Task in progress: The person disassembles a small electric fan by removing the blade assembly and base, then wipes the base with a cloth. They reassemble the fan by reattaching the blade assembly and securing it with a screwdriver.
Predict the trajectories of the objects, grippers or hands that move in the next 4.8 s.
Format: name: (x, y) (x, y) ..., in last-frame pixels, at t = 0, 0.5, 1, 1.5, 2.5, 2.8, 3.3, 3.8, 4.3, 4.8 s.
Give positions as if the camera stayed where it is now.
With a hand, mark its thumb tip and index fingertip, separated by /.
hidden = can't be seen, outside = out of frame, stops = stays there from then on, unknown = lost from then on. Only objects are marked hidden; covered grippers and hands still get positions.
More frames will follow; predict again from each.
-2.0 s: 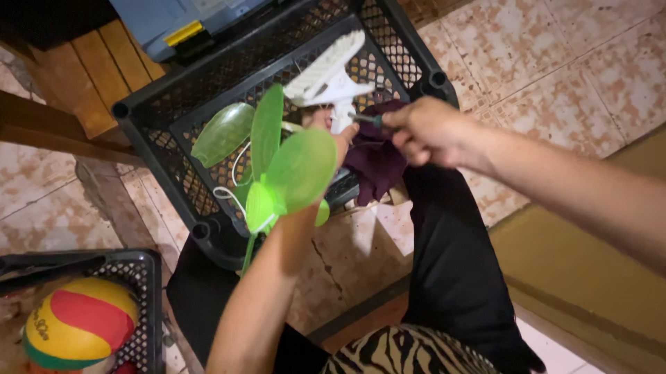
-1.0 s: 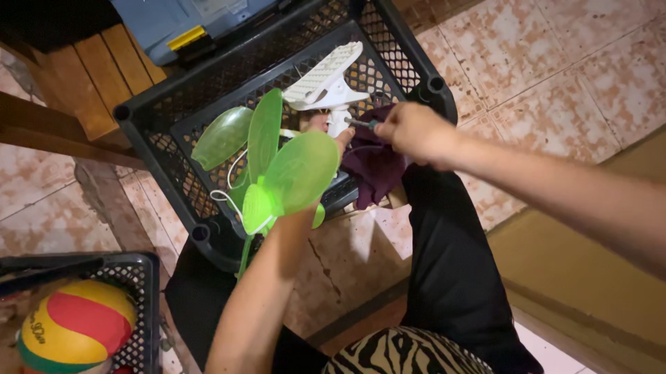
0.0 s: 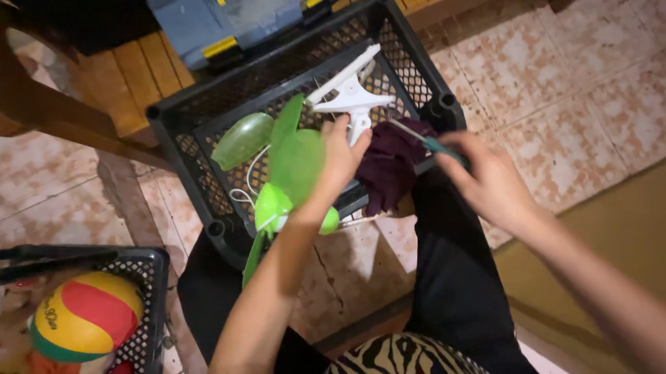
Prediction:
white clip fan with green blades: (312, 166) (276, 163) (250, 186) (268, 192) (281, 216) (279, 224) (270, 227) (271, 175) (250, 180) (247, 172)
teal-handled screwdriver: (432, 144) (486, 151) (470, 139) (469, 125) (410, 179) (321, 193) (291, 180) (384, 161) (360, 147) (339, 138)
left hand: (369, 129)/(349, 114) (190, 57)/(255, 67) (133, 115)/(183, 100) (158, 122)/(220, 109) (169, 143)/(246, 121) (174, 153)/(253, 128) (168, 145)/(246, 128) (287, 128)/(266, 80) (315, 121)/(281, 96) (298, 114)/(273, 101)
right hand: (442, 159)/(445, 142) (485, 168)/(479, 161) (471, 160)/(469, 144) (473, 151)/(478, 127) (437, 209)/(424, 155) (356, 219)/(319, 173) (351, 206)/(270, 173) (419, 197)/(401, 144) (385, 176)/(374, 133) (345, 159)/(358, 137)

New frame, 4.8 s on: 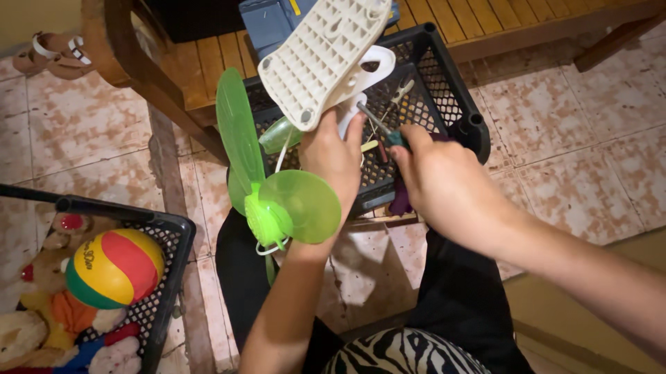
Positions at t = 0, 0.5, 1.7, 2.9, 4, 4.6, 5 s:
white clip fan with green blades: (307, 156) (341, 160) (362, 184) (356, 187) (351, 196) (344, 202) (344, 200)
teal-handled screwdriver: (393, 136) (431, 152) (426, 140) (443, 148) (417, 152) (405, 156) (407, 149)
left hand: (360, 115)/(341, 103) (329, 94)/(343, 85) (315, 75)/(383, 80) (310, 105)/(363, 106) (309, 109)/(363, 115) (294, 113)/(359, 123) (299, 108)/(360, 121)
right hand: (396, 152)/(407, 139) (445, 178)/(444, 162) (441, 169)/(427, 112) (456, 162)/(448, 127) (424, 179)/(424, 134) (454, 178)/(400, 148) (444, 193)/(407, 149)

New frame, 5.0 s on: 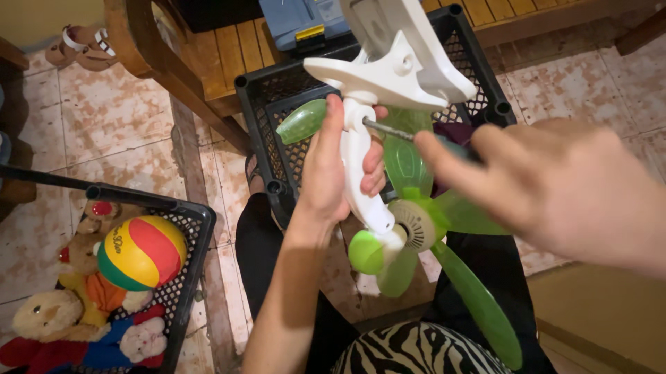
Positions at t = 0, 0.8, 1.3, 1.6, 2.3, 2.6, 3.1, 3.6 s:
white clip fan with green blades: (367, 195) (377, 196) (366, 193) (354, 193) (356, 198) (352, 194) (354, 185) (350, 157)
teal-handled screwdriver: (437, 143) (454, 145) (446, 160) (435, 159) (514, 212) (495, 257) (453, 228) (433, 183)
left hand: (324, 100)/(386, 114) (345, 97)/(406, 114) (342, 111)/(390, 129) (316, 106)/(374, 117) (261, 109)/(310, 108) (244, 112)/(292, 109) (247, 103)/(293, 99) (260, 96)/(285, 91)
right hand: (474, 191)/(437, 144) (475, 184)/(467, 142) (458, 184)/(449, 152) (452, 187)/(446, 148) (534, 243)/(525, 197) (516, 286)/(499, 233) (466, 261)/(462, 211) (414, 191)/(409, 180)

